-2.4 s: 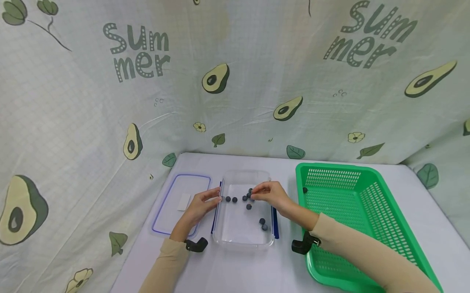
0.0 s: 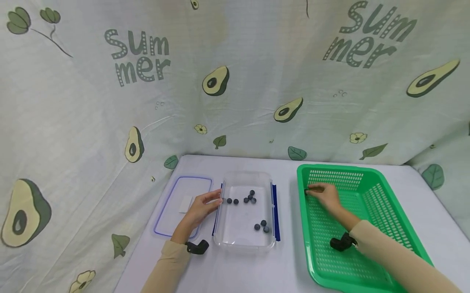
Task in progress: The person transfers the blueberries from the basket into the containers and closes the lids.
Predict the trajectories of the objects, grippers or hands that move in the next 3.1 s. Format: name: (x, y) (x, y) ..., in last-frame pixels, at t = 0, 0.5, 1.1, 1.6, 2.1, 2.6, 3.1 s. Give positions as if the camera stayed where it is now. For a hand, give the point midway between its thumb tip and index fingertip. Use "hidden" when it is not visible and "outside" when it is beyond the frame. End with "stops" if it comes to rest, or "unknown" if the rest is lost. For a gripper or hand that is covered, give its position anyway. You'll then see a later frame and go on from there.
blueberry: (307, 192) (306, 192) (311, 184) (307, 178) (285, 178) (263, 187) (251, 193)
right hand: (311, 191) (310, 192) (316, 184) (311, 177) (289, 180) (266, 188) (254, 196)

